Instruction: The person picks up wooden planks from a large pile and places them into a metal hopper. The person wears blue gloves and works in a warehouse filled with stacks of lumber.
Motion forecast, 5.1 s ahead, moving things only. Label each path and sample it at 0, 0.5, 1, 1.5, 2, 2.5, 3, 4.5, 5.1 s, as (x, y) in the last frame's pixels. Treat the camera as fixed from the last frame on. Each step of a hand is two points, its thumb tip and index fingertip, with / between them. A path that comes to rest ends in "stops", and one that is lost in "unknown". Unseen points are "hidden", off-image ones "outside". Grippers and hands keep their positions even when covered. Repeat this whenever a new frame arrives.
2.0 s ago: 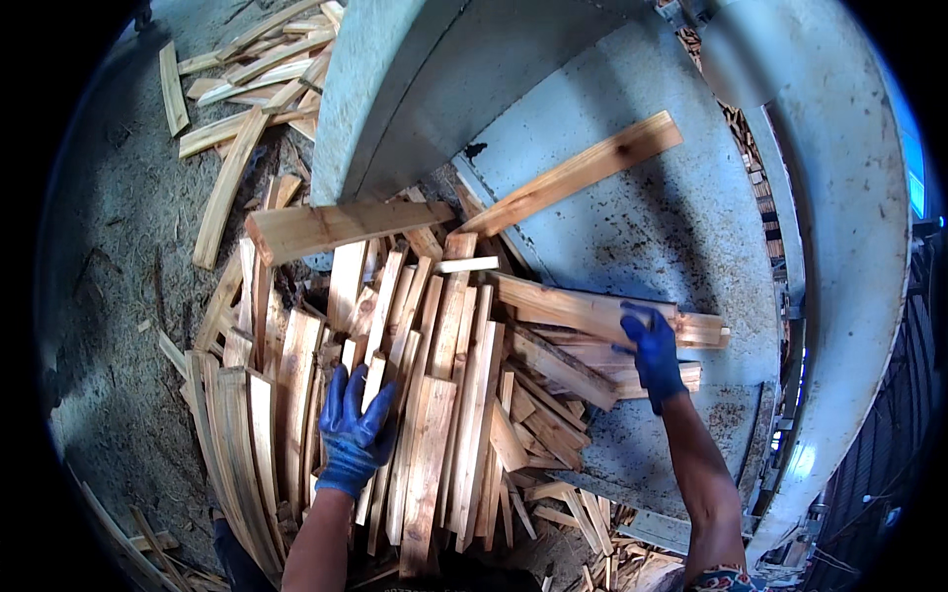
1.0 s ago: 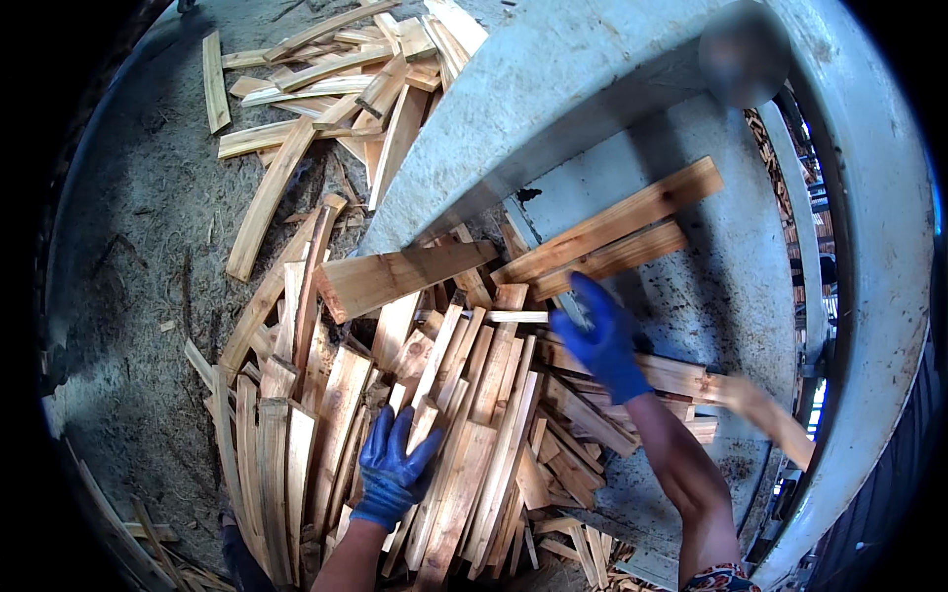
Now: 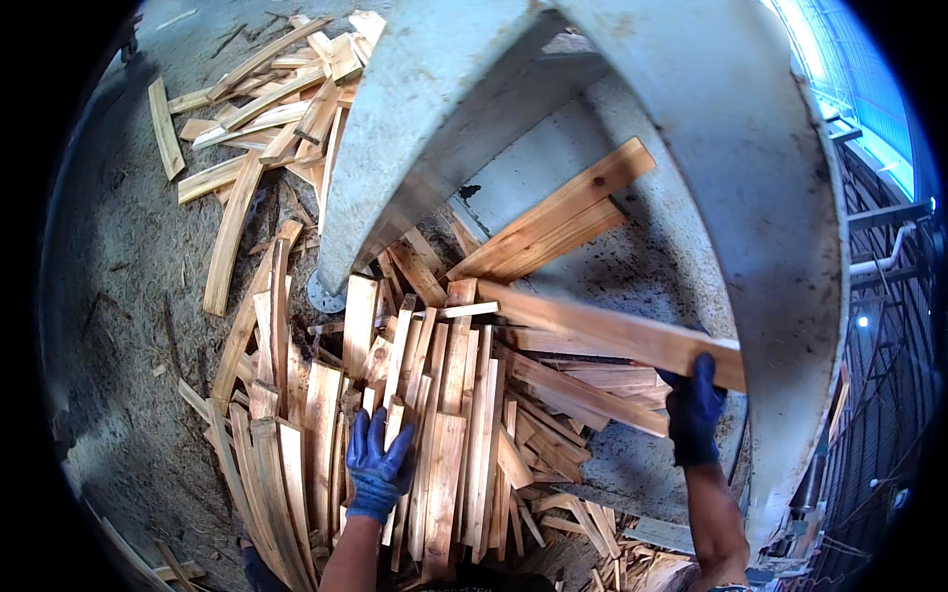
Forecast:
wide wooden plank: (610, 332) (600, 324) (616, 290) (616, 290) (616, 290) hidden hidden hidden hidden
bundle of pale wooden planks: hidden hidden hidden hidden hidden (392, 62) (392, 62) (392, 99) (374, 88)
left hand: (409, 451)/(411, 426) (407, 451)/(405, 423) (404, 451)/(404, 426) (406, 452)/(408, 421) (344, 557)/(327, 533) outside (166, 571)/(160, 548) (329, 98)/(333, 94) (327, 95)/(311, 100)
right hand: (687, 362)/(685, 346) (628, 311)/(626, 298) (503, 338)/(506, 332) (485, 557)/(475, 539) outside (486, 591)/(499, 515) (496, 85)/(492, 28) (471, 128)/(469, 152) (384, 118)/(405, 138)

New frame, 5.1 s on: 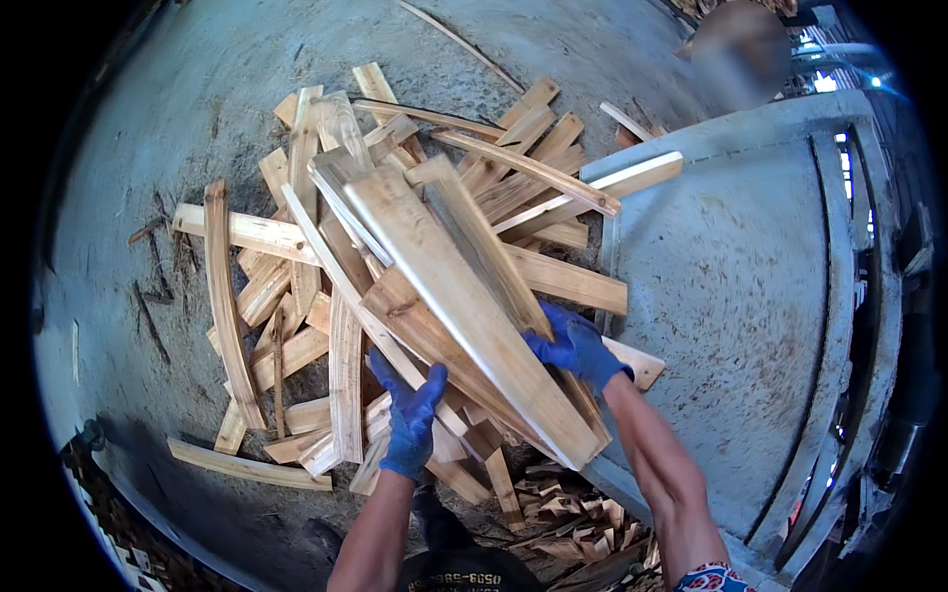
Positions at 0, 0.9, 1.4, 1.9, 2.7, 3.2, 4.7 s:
bundle of pale wooden planks: (456, 303) (424, 321) (441, 324) (477, 479) outside (127, 433) hidden
left hand: (434, 378)/(379, 353) (473, 439)/(447, 399) (511, 430)/(449, 398) outside/(535, 564) outside (123, 456)/(145, 433) unknown
right hand: (522, 346)/(529, 309) (467, 425)/(511, 339) (524, 388)/(532, 345) (577, 569)/(569, 517) outside (142, 412)/(164, 419) unknown

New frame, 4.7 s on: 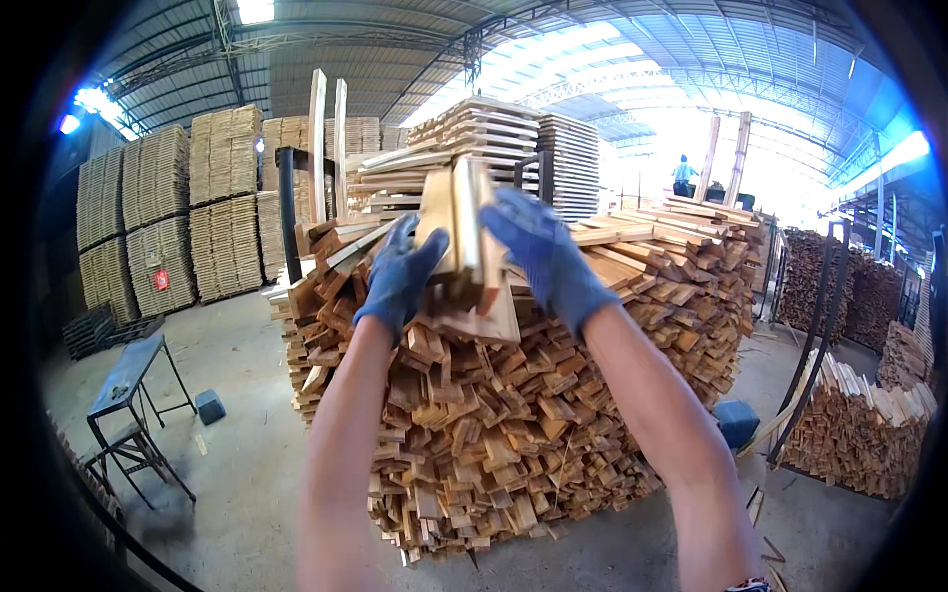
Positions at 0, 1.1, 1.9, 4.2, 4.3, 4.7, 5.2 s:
left hand: (447, 235)/(412, 217) (714, 586)/(718, 583) outside outside outside outside outside
right hand: (492, 235)/(499, 197) outside unknown

